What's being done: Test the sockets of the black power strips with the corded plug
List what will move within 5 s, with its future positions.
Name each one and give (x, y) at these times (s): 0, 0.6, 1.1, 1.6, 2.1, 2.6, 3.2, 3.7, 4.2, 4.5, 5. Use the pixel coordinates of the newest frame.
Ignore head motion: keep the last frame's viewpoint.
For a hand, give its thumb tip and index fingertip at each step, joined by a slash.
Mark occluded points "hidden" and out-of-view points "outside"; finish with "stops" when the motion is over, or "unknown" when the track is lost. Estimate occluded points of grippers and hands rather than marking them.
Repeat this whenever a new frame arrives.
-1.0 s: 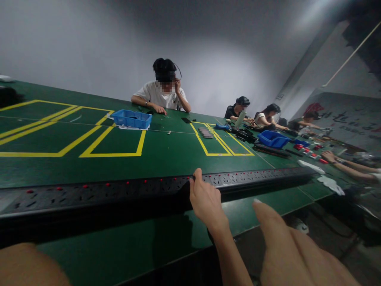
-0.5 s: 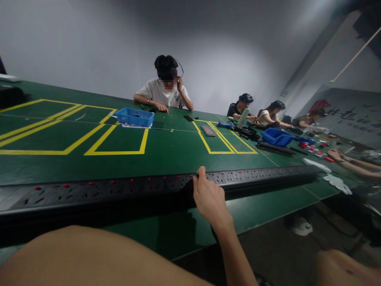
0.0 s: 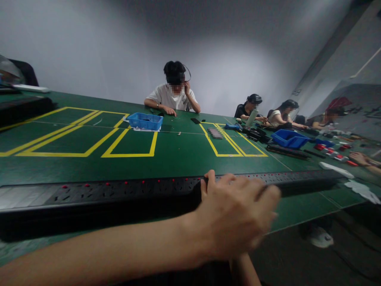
left hand: (268, 217)/(271, 195) (200, 197)/(206, 173) stops

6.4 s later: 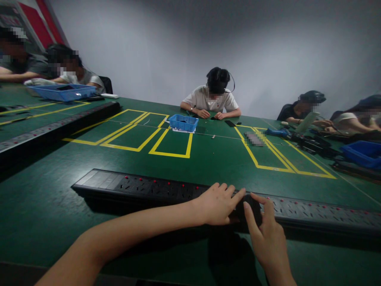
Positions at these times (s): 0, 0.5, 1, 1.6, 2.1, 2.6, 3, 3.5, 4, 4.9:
black corded plug: (252, 208) (253, 208) outside (233, 198) (236, 196) (235, 203) (236, 205) (237, 203) (263, 206) (261, 207)
long black power strip: (248, 211) (248, 211) (248, 211) (248, 211) (248, 211) (248, 211) (248, 211) (248, 211) (248, 211) (258, 208)
left hand: (240, 219)/(246, 189) (240, 218)/(247, 188) (241, 220)/(244, 187) (231, 216)/(222, 187) (232, 217)/(222, 188) (230, 214)/(223, 186) (228, 211)/(223, 183) (232, 210)/(222, 186) (255, 213)/(245, 185) (243, 218)/(253, 189)
right hand: (247, 205)/(251, 196) (247, 206)/(251, 196) outside (237, 191)/(237, 193) (239, 187)/(241, 192) (232, 197)/(234, 194) (231, 200)/(234, 193) (231, 200)/(233, 193) (258, 200)/(258, 195) (259, 203)/(257, 193)

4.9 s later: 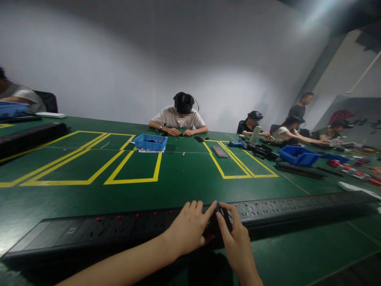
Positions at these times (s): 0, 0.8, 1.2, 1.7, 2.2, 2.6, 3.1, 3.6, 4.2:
black corded plug: (223, 218) (223, 218) (222, 218) (222, 218) (222, 218) (222, 218) (220, 217) (216, 213) (217, 212)
right hand: (221, 215)/(220, 205) (220, 215)/(220, 205) (220, 216)/(221, 204) (219, 216)/(221, 204) (219, 216)/(220, 204) (219, 216)/(220, 204) (216, 216)/(218, 204) (220, 201)/(231, 203) (221, 201)/(226, 195)

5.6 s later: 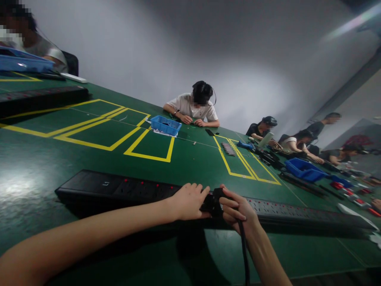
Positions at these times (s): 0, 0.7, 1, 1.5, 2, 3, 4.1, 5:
right hand: (226, 192)/(224, 188) (228, 200)/(227, 194) (226, 197)/(225, 190) (222, 199)/(221, 193) (219, 201)/(218, 195) stops

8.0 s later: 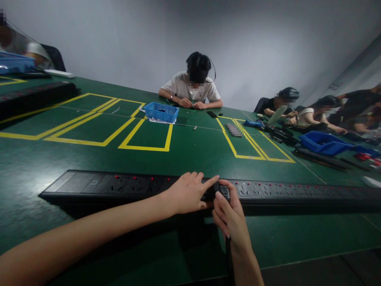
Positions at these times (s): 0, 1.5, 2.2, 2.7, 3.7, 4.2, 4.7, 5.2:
black corded plug: (221, 191) hidden (205, 191) (206, 188) (203, 190) (205, 192) (203, 191) (200, 186)
left hand: (207, 203)/(218, 177) (216, 207)/(218, 171) (201, 205)/(201, 173) (201, 204)/(199, 173) (201, 204)/(199, 174) (200, 204)/(200, 174) (201, 205)/(204, 174) (198, 203)/(200, 178)

